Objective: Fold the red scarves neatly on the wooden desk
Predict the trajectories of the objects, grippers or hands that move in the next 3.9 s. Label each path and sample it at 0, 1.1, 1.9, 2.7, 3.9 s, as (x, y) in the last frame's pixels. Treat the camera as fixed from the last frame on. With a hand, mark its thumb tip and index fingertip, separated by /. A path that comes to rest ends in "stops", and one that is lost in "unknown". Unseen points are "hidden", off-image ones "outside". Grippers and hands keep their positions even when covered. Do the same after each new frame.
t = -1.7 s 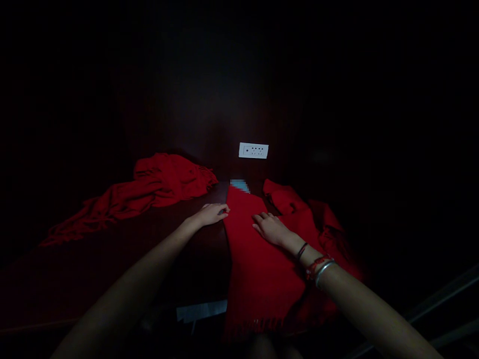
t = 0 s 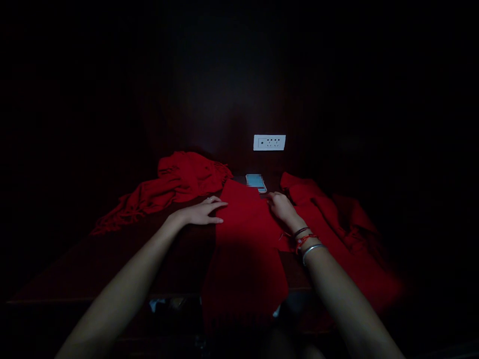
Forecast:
left hand: (223, 223)/(229, 206) (227, 230)/(228, 219) (227, 212)/(231, 203) (225, 204)/(227, 196) (237, 232)/(236, 210)
right hand: (268, 202)/(266, 201) (264, 205)/(261, 198) (254, 217)/(258, 208) (273, 196)/(268, 192) (259, 211)/(261, 207)

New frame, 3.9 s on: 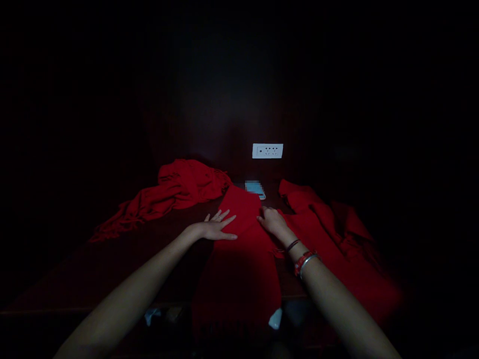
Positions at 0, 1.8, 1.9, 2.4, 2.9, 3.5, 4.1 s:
red fringed scarf: (243, 254) (245, 239) (244, 240) (249, 237) stops
left hand: (236, 239)/(235, 217) (229, 223)/(221, 213) (229, 223)/(221, 213) (229, 224)/(222, 213) (234, 230)/(229, 217) (234, 222)/(230, 210) (234, 223)/(229, 210)
right hand: (258, 218)/(261, 214) (239, 181)/(237, 181) (238, 183)/(236, 183) (222, 194)/(220, 194) (230, 192)/(229, 191) (242, 185)/(240, 184) (224, 196)/(225, 190)

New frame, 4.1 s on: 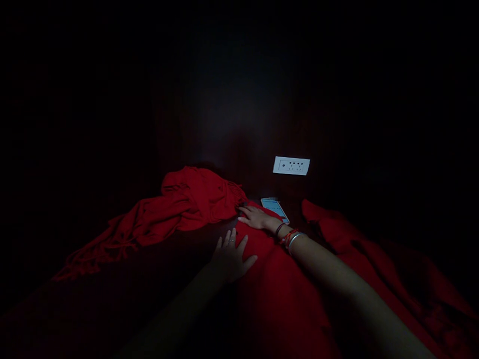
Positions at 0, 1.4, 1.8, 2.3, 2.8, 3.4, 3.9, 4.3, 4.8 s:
red fringed scarf: (275, 279) (271, 305) (266, 306) (270, 308) (269, 302) (273, 308) (274, 303) (277, 308) (276, 317)
left hand: (255, 256)/(246, 236) (238, 243)/(224, 221) (229, 239)/(231, 235) (243, 255)/(242, 236) (239, 242)/(238, 242) (267, 275)/(259, 243) (250, 255)/(241, 223) (252, 262)/(253, 250) (274, 305)/(254, 252)
right hand: (239, 216)/(239, 207) (279, 261)/(277, 237) (292, 250)/(287, 238) (291, 272)/(293, 277) (299, 256)/(298, 258) (307, 252)/(308, 256) (304, 254)/(306, 250) (307, 254)/(305, 247) (290, 272)/(291, 256)

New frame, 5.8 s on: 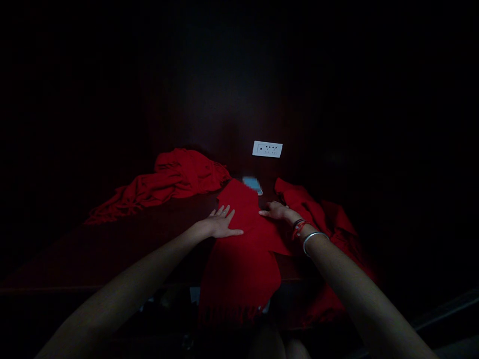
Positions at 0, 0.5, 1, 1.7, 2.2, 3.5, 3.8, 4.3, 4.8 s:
left hand: (244, 233)/(234, 211) (244, 231)/(234, 209) (243, 233)/(231, 210) (240, 235)/(244, 235) (240, 231)/(242, 236) (241, 222)/(230, 204) (240, 224)/(229, 203) (241, 224)/(243, 206) (237, 239)/(247, 239)
right hand: (258, 213)/(263, 208) (270, 203)/(272, 201) (262, 217)/(261, 209) (267, 243)/(263, 236) (273, 236)/(271, 241) (260, 211)/(263, 208) (270, 202)/(270, 201) (266, 207)/(264, 202) (273, 243)/(269, 243)

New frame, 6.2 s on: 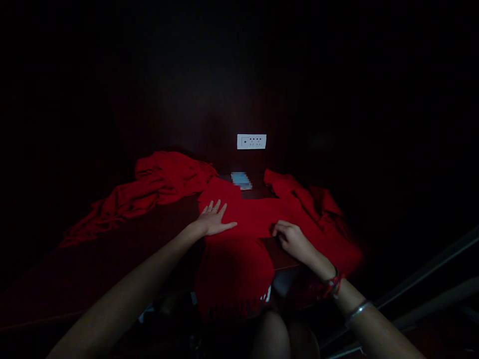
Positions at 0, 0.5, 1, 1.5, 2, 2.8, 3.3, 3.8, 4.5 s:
left hand: (236, 225)/(225, 205) (234, 227)/(224, 205) (216, 251)/(217, 242) (212, 244)/(210, 245) (214, 245)/(214, 250) (220, 227)/(217, 211) (219, 225)/(216, 211) (205, 214)/(206, 206) (210, 219)/(211, 211)
right hand: (283, 234)/(273, 238) (237, 218)/(240, 206) (248, 215)/(245, 208) (238, 240)/(235, 240) (238, 238)/(239, 241) (237, 211)/(240, 210) (238, 210)/(243, 194) (242, 204)/(245, 194) (231, 197)/(236, 188)

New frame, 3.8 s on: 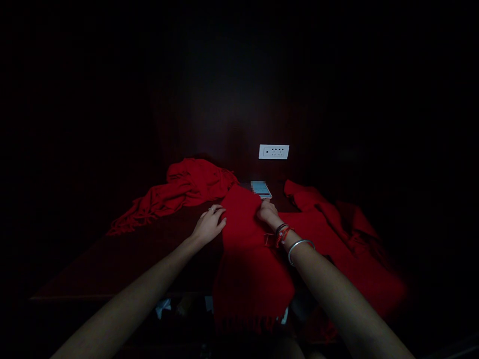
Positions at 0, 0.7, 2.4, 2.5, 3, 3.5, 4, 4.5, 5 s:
red fringed scarf: (251, 249) (254, 249) (248, 234) (249, 234) (252, 213) (239, 233) (241, 236) (242, 232) (242, 239)
left hand: (226, 220)/(227, 212) (230, 225)/(232, 218) (205, 206)/(207, 204) (224, 218)/(221, 210) (189, 186)/(198, 167) (227, 210)/(226, 208) (254, 219)/(250, 210) (239, 234)/(230, 213) (239, 259)/(238, 236)
right hand: (261, 214)/(266, 203) (252, 206)/(256, 197) (282, 212)/(285, 201) (284, 212)/(286, 201) (293, 207)/(293, 196) (276, 217)/(282, 205) (276, 209)/(285, 189) (269, 249)/(280, 219) (300, 256)/(288, 236)

